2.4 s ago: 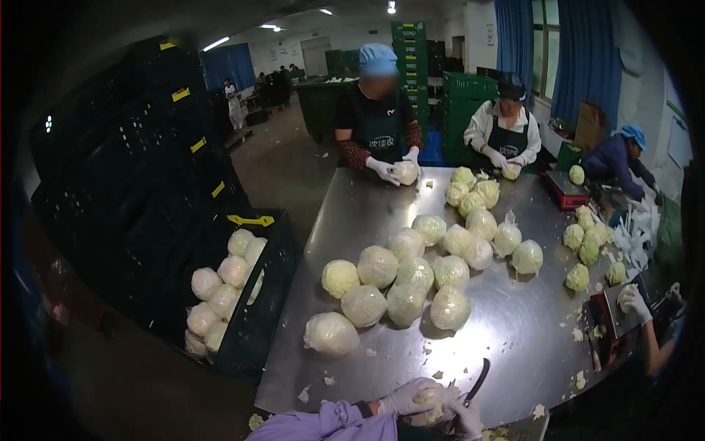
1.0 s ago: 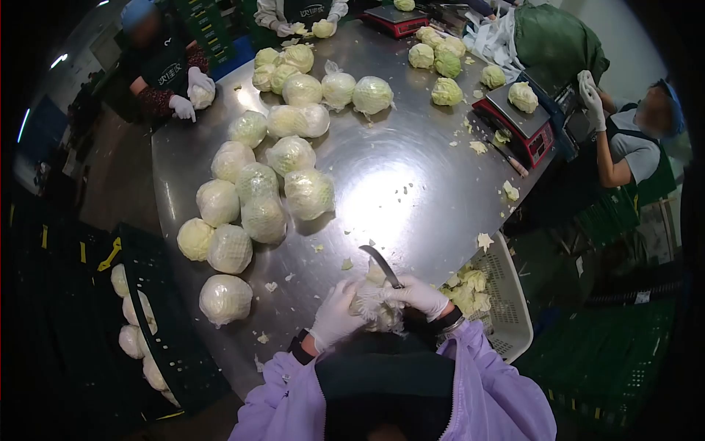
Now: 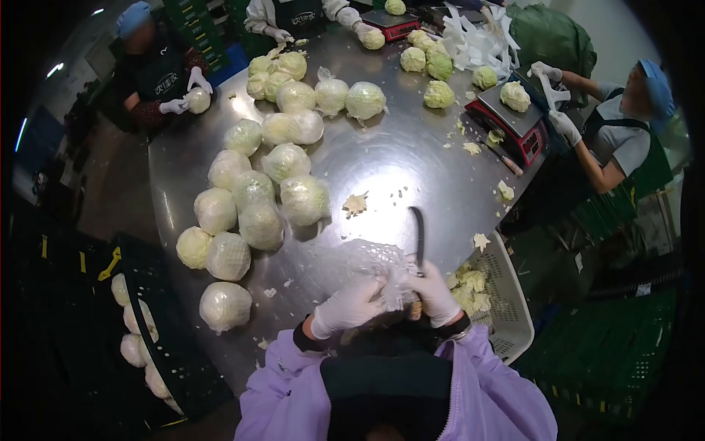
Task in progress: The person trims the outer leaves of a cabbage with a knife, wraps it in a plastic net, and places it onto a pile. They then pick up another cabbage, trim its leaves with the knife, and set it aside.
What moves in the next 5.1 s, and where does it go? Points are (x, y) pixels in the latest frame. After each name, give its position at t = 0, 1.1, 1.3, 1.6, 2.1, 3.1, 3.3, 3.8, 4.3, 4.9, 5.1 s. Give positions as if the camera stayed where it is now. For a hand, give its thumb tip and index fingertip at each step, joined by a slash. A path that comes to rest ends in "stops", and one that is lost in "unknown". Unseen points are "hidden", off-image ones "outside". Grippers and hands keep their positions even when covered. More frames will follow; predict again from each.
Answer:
curved knife: (420, 256) (400, 269) (409, 266) (422, 261) (394, 280) (397, 277) (411, 266) (420, 248) (411, 258) (420, 273) (418, 272)
pale green cabbage: (386, 298) (384, 287) (386, 286) (366, 306) (387, 300) (385, 293) (384, 294) (381, 296) (374, 295) stops
plastic wrap with white net: (369, 268) (486, 304) stops
left hand: (386, 301)/(394, 286) (394, 293)/(369, 268) (392, 297)/(367, 270) (362, 311)/(343, 285) (389, 304)/(372, 277) (397, 309)/(380, 276) (396, 311)/(377, 274) (391, 317)/(376, 274) (381, 319)/(366, 275) (377, 322)/(362, 278) (379, 328)/(370, 284)
right hand: (405, 277)/(398, 261) (402, 280)/(403, 267) (405, 271)/(408, 266) (417, 272)/(428, 253) (398, 288)/(401, 273) (399, 289)/(402, 277) (407, 277)/(412, 265) (410, 266)/(419, 253) (399, 269)/(405, 263) (402, 290)/(403, 290) (379, 286)/(388, 277)

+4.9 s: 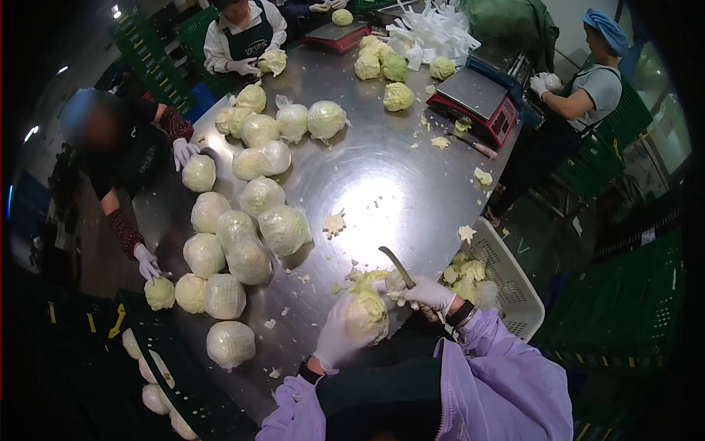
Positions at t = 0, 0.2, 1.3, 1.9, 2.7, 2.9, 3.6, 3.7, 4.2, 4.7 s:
curved knife: (407, 279) (405, 279) (399, 277) (372, 292) (366, 272) (377, 260) (367, 295) (370, 286) (391, 251) (383, 258)
pale green cabbage: (365, 313) (368, 314) (337, 311) (348, 302) (351, 291) (356, 290) (357, 295) (361, 297) (361, 298) (371, 295)
left hand: (373, 335)/(350, 296) (377, 340)/(358, 300) (316, 304)/(316, 294) (332, 316)/(325, 313) (364, 292)/(332, 274) (360, 296)/(329, 274) (377, 313)/(345, 287) (381, 311)/(350, 285) (363, 322)/(348, 280) (383, 312)/(357, 274)
right hand: (392, 299)/(393, 298) (369, 300)/(377, 289) (401, 285)/(402, 280) (373, 304)/(366, 285) (369, 278)/(368, 270) (379, 265)/(377, 267) (370, 300)/(374, 274) (372, 295)/(378, 274) (384, 258)/(392, 254) (388, 268)/(391, 264)

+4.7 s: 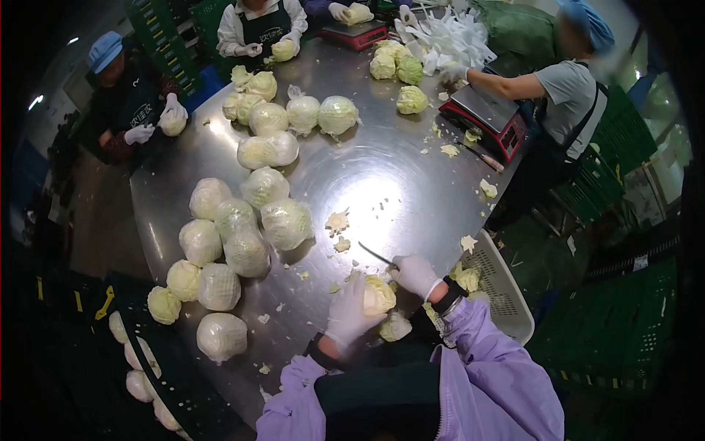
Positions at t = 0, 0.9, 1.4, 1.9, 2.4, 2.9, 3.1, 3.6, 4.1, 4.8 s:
curved knife: (387, 261) (381, 271) (372, 275) (386, 276) (360, 303) (363, 310) (375, 306) (417, 269) (387, 284) (374, 282)
pale green cabbage: (372, 298) (361, 286) (350, 295) (347, 297) (350, 321) (346, 319) (353, 318) (344, 319) (315, 303) (340, 330)
left hand: (383, 316)/(360, 276) (371, 289)/(343, 263) (361, 310)/(344, 276) (362, 317)/(340, 280) (351, 342)/(347, 302) (352, 338)/(340, 299) (352, 340)/(346, 299) (351, 342)/(334, 300) (301, 306)/(306, 288) (325, 305)/(368, 315)
right hand: (391, 272)/(394, 268) (384, 278)/(380, 267) (368, 298)/(369, 275) (387, 289)/(387, 282) (357, 318)/(362, 298) (356, 331)/(360, 298) (365, 329)/(368, 306) (391, 282)/(391, 275) (377, 298)/(380, 296) (365, 291)/(359, 286)

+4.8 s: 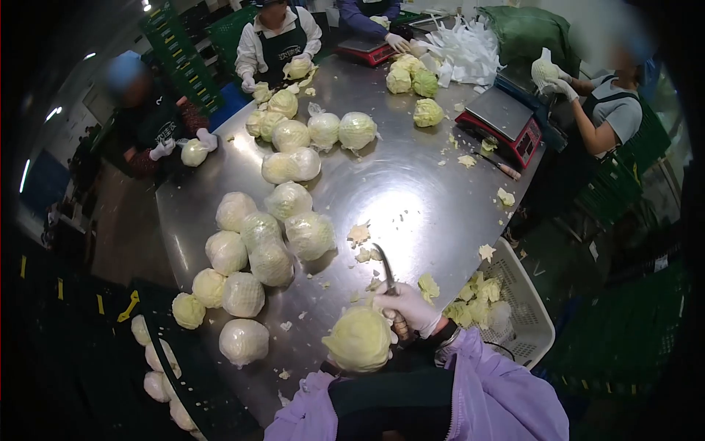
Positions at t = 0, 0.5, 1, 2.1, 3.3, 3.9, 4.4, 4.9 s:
curved knife: (391, 289) (410, 325) (399, 241) (368, 303) (413, 311) (408, 310) (386, 308) (382, 309)
pale green cabbage: (360, 338) (400, 284) (378, 105) stops
pale green cabbage: (188, 310) (188, 310) (186, 307) (312, 298) (392, 315) (386, 317) (371, 312) (371, 308)
left hand: (344, 311)/(385, 321) (333, 307)/(340, 287) (195, 313)/(166, 304) (296, 315)/(286, 290) (404, 333)/(384, 293) (395, 336)/(374, 296) (385, 327)/(354, 294) (383, 323)/(360, 291)
right hand: (382, 297)/(377, 293) (403, 283)/(384, 285) (382, 243)/(380, 239) (367, 304)/(359, 293) (418, 326)/(422, 323) (412, 323)/(409, 316) (395, 317)/(393, 296) (389, 317)/(387, 291)

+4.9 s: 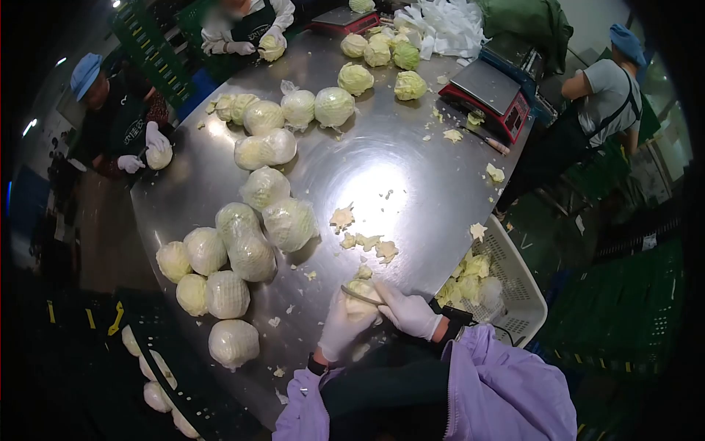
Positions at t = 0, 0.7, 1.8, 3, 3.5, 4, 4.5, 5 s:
curved knife: (373, 301) (385, 261) (398, 278) hidden (464, 267) (423, 260) (382, 251) (385, 263)
pale green cabbage: (361, 299) (367, 302) (351, 308) (323, 324) (339, 296) (378, 101) stops
pale yellow cabbage: (194, 294) (194, 294) (194, 294) (194, 294) (194, 294) (194, 294) (193, 295) (189, 318)
left hand: (376, 316)/(349, 282) (374, 327)/(349, 287) (361, 330)/(332, 301) (330, 340)/(299, 310) (298, 299)/(326, 284) (192, 313)/(181, 301) (186, 292)/(178, 293) (188, 328)/(187, 302)
right hand: (381, 309)/(378, 281) (385, 270)/(383, 260) (385, 291)/(384, 283) (345, 314)/(344, 293) (447, 276)/(444, 267) (397, 220)/(375, 224) (369, 248)/(371, 238) (376, 274)/(376, 253)

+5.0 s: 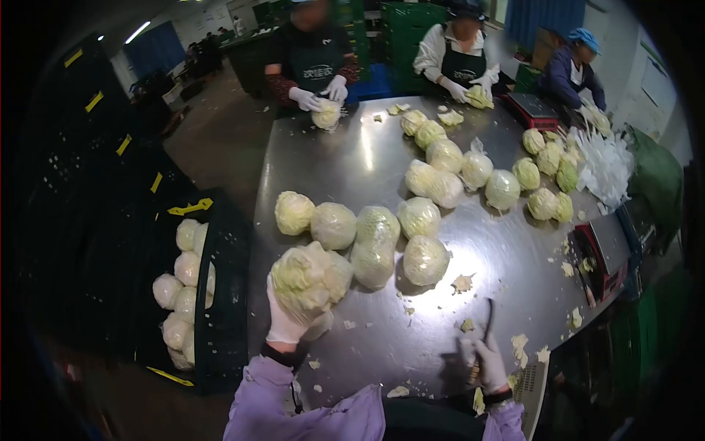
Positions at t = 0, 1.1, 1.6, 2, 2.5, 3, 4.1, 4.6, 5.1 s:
curved knife: (485, 340) (443, 370) (442, 356) (419, 363) (436, 352) (459, 343) (480, 346) (456, 354) (466, 359)
pale yellow cabbage: (310, 280) (429, 360) (422, 362) (404, 366) (410, 363) (402, 362) (440, 356) (414, 348) (433, 333)
left hand: (302, 288)/(312, 264) (438, 368)/(420, 338) (419, 371)/(413, 338) (403, 364)/(392, 346) (411, 365)/(396, 343) (397, 366)/(398, 347) (427, 359)/(430, 335) (405, 345)/(406, 332) (414, 331)/(424, 319)
right hand: (476, 344)/(480, 328) (445, 383)/(448, 380) (447, 363)/(447, 361) (423, 369)/(432, 349) (432, 354)/(433, 348) (448, 352)/(444, 351) (468, 352)/(477, 339) (446, 362)/(447, 359) (452, 368)/(457, 347)

